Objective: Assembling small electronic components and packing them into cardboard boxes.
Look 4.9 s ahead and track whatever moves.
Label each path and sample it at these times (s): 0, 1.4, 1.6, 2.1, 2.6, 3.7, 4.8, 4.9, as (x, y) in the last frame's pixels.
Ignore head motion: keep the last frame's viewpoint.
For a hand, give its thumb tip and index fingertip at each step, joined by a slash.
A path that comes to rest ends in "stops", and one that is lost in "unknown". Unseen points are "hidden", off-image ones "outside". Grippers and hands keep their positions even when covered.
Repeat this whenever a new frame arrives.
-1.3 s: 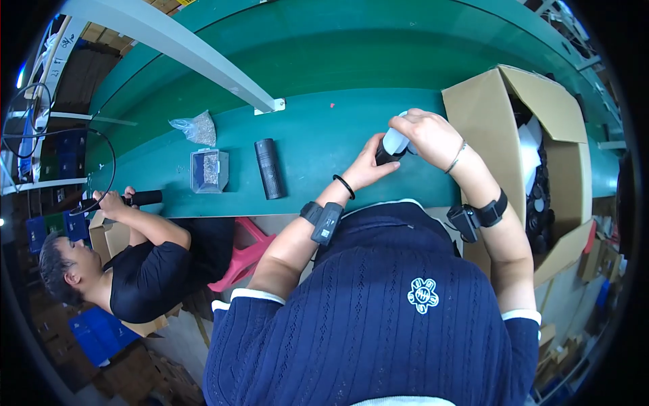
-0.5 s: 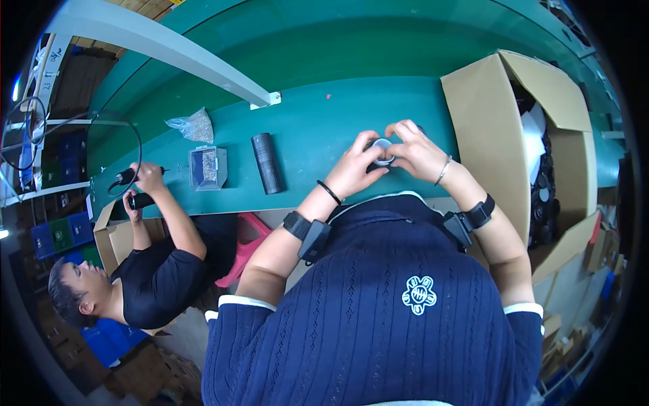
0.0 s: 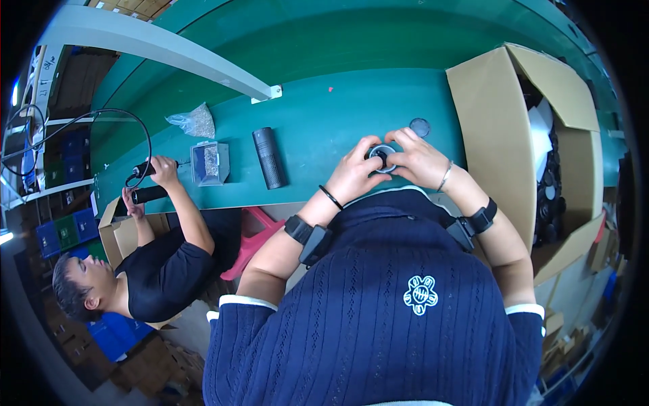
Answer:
black cylindrical tube: (381, 160) (374, 148) (372, 142) (387, 158) (369, 147) (375, 152) stops
white plastic liner sheet: (381, 157) (374, 144) (369, 127) (395, 141) (373, 127) hidden hidden hidden
round black cap: (419, 128) (419, 126) (425, 124) (411, 131) (428, 134) (399, 148) (392, 155) (392, 153)
left hand: (388, 178)/(377, 167) (379, 163)/(370, 132) (379, 146)/(368, 116) (402, 167)/(405, 133) (383, 149)/(370, 117) (404, 164)/(398, 130) (398, 160)/(390, 128) (401, 161)/(390, 123)
right hand: (397, 173)/(394, 164) (420, 138)/(420, 115) (422, 126)/(429, 113) (420, 129)/(416, 123) (443, 129)/(417, 114) (408, 162)/(403, 132) (400, 155)/(393, 137) (400, 149)/(390, 136)

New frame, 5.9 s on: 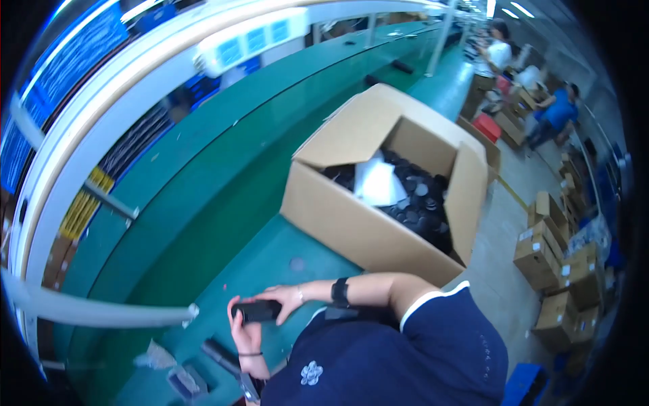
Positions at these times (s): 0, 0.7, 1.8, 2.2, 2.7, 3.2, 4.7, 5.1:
black cylindrical tube: (258, 311) (258, 183) (270, 172) stops
black cylindrical tube: (220, 357) (217, 349) (241, 288) (247, 289) stops
white plastic liner sheet: hidden hidden hidden hidden (377, 174) (333, 236) (360, 224) (448, 52)
left hand: (240, 311)/(237, 296) (230, 341)/(205, 345) (259, 289)/(235, 279) (266, 293)/(228, 279) (264, 306)/(225, 297) (288, 277)/(317, 274) (299, 283)/(302, 275) (301, 273)/(302, 269)
right hand: (275, 320)/(253, 300) (266, 194)/(262, 178) (378, 181)/(380, 181) (404, 198)/(397, 187) (391, 187)/(391, 184) (366, 256)/(355, 256) (380, 205)/(370, 197) (450, 40)/(436, 10)

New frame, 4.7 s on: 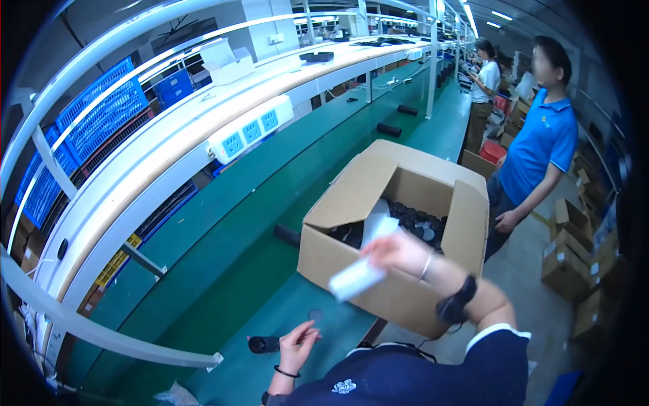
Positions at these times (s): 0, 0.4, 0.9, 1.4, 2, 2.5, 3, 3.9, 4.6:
black cylindrical tube: (264, 345) (264, 345) (264, 345) (264, 345) (264, 345) (292, 328) (329, 323) (335, 325) (324, 328)
white plastic liner sheet: (358, 277) (429, 99) (423, 86) (422, 190) (384, 277) (343, 304) (360, 294) (346, 309) (332, 316)
left hand: (312, 333)/(314, 326) (315, 324)/(316, 322) (321, 332)/(316, 331) (321, 350)/(319, 350) (286, 363)/(256, 370) (300, 327)/(284, 315) (340, 331)/(329, 313) (346, 332)/(333, 315) (342, 332)/(326, 317)
right hand: (374, 258)/(365, 253) (428, 86)/(411, 60) (423, 73)/(413, 58) (429, 182)/(417, 179) (399, 262)/(391, 259) (357, 292)/(348, 289) (372, 284)/(365, 281) (356, 298)/(348, 295) (345, 301)/(336, 299)

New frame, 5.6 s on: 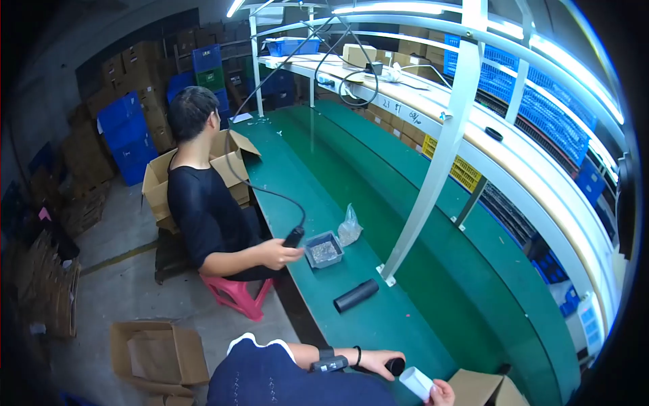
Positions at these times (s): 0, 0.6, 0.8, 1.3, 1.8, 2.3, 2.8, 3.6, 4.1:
black cylindrical tube: (385, 367) (398, 367) (398, 367) (403, 369) (407, 371) (406, 379) (408, 378) (405, 377) (402, 375)
white plastic liner sheet: (418, 384) (408, 405) outside (418, 376) (429, 385) (425, 382) (433, 386) (422, 377) (407, 374)
left hand: (392, 381)/(405, 364) (396, 381)/(415, 370) (396, 383)/(415, 373) (405, 376)/(413, 373) (406, 385)/(420, 371) (404, 383)/(416, 368) (406, 390)/(422, 374) (405, 387)/(421, 372) (393, 383)/(407, 374)
right hand: (433, 387)/(435, 379) outside outside (431, 381)/(432, 375) (442, 390)/(442, 385) (436, 386)/(438, 380) (442, 392)/(444, 386) (424, 381)/(423, 374) (406, 387)/(409, 381)

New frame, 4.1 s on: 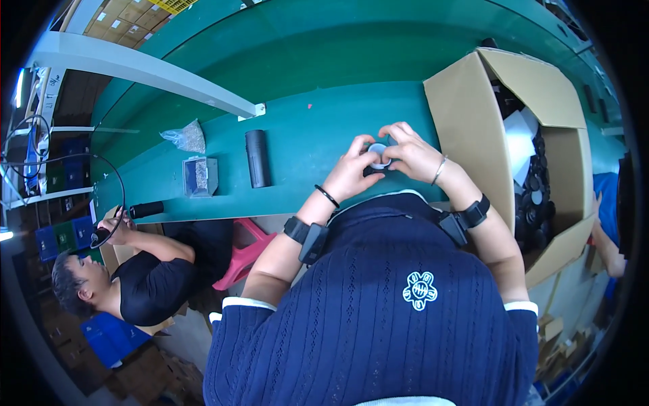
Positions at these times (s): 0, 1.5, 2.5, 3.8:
black cylindrical tube: (377, 159) (372, 168) (356, 157) (389, 160)
white plastic liner sheet: (378, 155) (372, 164) (348, 143) (386, 145)
left hand: (381, 177)/(378, 156) (379, 185)/(370, 173) (363, 158)/(347, 129) (394, 168)/(395, 137)
right hand: (395, 166)/(389, 160) (385, 178)/(382, 172) (400, 148)/(393, 127) (405, 151)/(399, 130)

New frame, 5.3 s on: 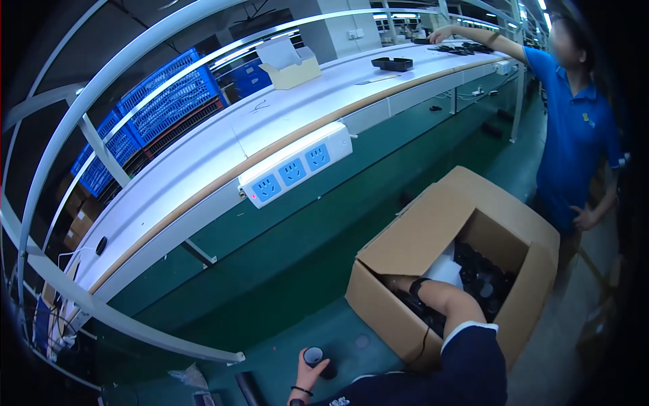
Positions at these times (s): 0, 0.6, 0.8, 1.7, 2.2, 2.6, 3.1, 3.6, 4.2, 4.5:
black cylindrical tube: (320, 362) (319, 364) (318, 364) (307, 366) (303, 377) (300, 378) (309, 379) (314, 376) stops
white plastic liner sheet: (313, 355) (313, 357) (311, 357) (299, 358) (295, 369) (290, 369) (306, 371) (311, 369) stops
handful of black caps: hidden hidden (396, 294) (302, 363) (301, 362) (301, 369) stops
round black cap: hidden hidden hidden hidden hidden (344, 325) (323, 339) (316, 352) (327, 347) (324, 355)
left hand: (328, 361)/(312, 349) (327, 363)/(311, 351) (325, 365)/(310, 351) (312, 364)/(298, 350) (307, 374)/(293, 362) (303, 374)/(292, 363) (318, 381)/(308, 361) (323, 381)/(317, 359) stops
right hand: (386, 286)/(382, 267) (391, 288)/(390, 272) (402, 282)/(404, 275) (356, 357)/(349, 344) (347, 361)/(327, 340) (347, 320)/(345, 315) (329, 335)/(327, 330) (326, 349)/(319, 340) (329, 349)/(334, 342) (327, 348)/(319, 346)

